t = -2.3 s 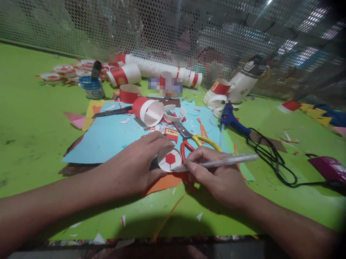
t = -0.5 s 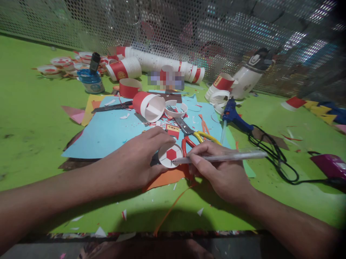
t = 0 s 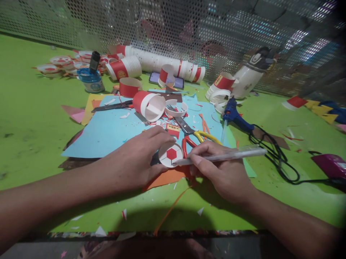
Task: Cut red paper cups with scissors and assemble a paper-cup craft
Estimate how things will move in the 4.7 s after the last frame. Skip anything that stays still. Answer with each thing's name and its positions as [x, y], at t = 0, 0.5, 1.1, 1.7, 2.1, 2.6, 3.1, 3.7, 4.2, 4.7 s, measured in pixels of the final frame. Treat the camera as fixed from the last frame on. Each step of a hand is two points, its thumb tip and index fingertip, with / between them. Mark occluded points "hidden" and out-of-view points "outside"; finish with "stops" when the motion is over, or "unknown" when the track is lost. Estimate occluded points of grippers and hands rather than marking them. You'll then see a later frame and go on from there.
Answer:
white paper disc with red hexagon: [171, 154] [172, 155] [172, 155] [172, 156] [173, 156] [177, 156] [178, 149] [177, 154] [177, 153] [171, 152]
silver pen: [219, 158] [219, 159] [220, 158] [219, 157] [219, 160] [223, 152] [227, 153] [226, 159] [221, 158] [240, 144]
left hand: [167, 163]/[176, 144] [166, 163]/[177, 145] [166, 163]/[178, 148] [166, 163]/[179, 148] [165, 163]/[179, 147] [177, 165]/[188, 143] [182, 163]/[186, 136] [182, 167]/[189, 146] [179, 166]/[187, 140] [172, 161]/[179, 142]
right hand: [190, 158]/[190, 164] [188, 159]/[189, 166] [191, 159]/[190, 165] [190, 158]/[190, 164] [188, 161]/[189, 168] [194, 144]/[191, 138] [191, 147]/[191, 143] [193, 150]/[192, 145] [189, 151]/[190, 145] [212, 133]/[194, 139]

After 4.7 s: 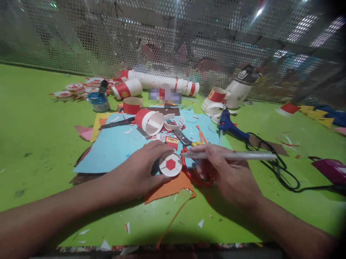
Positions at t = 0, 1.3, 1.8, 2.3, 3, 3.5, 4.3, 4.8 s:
silver pen: [228, 155] [212, 167] stops
right hand: [204, 146]/[190, 152] [185, 166]/[184, 173] [184, 165]/[184, 173] [184, 164]/[184, 172] [184, 164]/[185, 173] [184, 163]/[185, 172] [184, 164]/[185, 173] [186, 168]/[186, 176]

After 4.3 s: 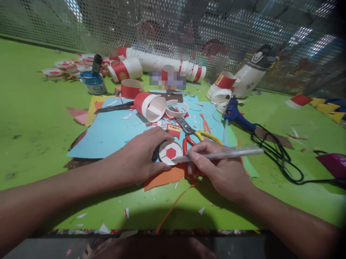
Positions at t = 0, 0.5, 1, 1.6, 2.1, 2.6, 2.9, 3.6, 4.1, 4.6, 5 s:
right hand: [187, 152]/[188, 161] [189, 156]/[189, 165] [189, 155]/[189, 164] [189, 153]/[188, 162] [187, 157]/[188, 164] [190, 156]/[190, 165] [188, 159]/[188, 167] [189, 157]/[190, 165] stops

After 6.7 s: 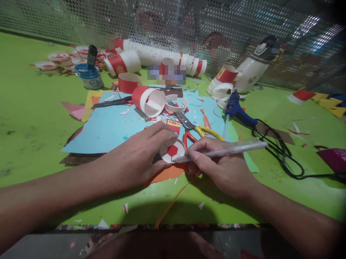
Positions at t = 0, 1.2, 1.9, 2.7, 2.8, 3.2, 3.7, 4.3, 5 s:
white paper disc with red hexagon: [172, 151] [181, 147] [178, 151] [171, 150] stops
silver pen: [220, 153] [227, 143] [224, 152] [248, 134] [235, 135] [221, 143] [220, 146] stops
left hand: [168, 158]/[179, 142] [183, 162]/[191, 136] [181, 164]/[190, 132] [170, 162]/[178, 127] [171, 162]/[178, 128] [173, 161]/[179, 132] [172, 161]/[177, 134] [172, 160]/[177, 136] [172, 160]/[176, 137]
right hand: [188, 153]/[189, 162] [192, 140]/[193, 133] [190, 145]/[192, 140] [211, 129]/[202, 133] [205, 133]/[198, 145] [193, 142]/[188, 147] [188, 147]/[190, 154] [185, 148]/[187, 155] [185, 147]/[186, 155]

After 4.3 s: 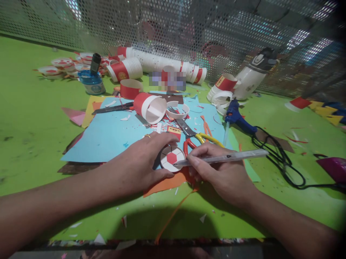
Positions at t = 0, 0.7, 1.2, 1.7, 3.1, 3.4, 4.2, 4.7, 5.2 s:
right hand: [186, 157]/[188, 164] [186, 156]/[188, 165] [187, 159]/[189, 168] [186, 158]/[189, 166] [188, 160]/[190, 167] [188, 157]/[190, 165] [189, 159]/[191, 168] [188, 164]/[189, 170] [189, 160]/[190, 169]

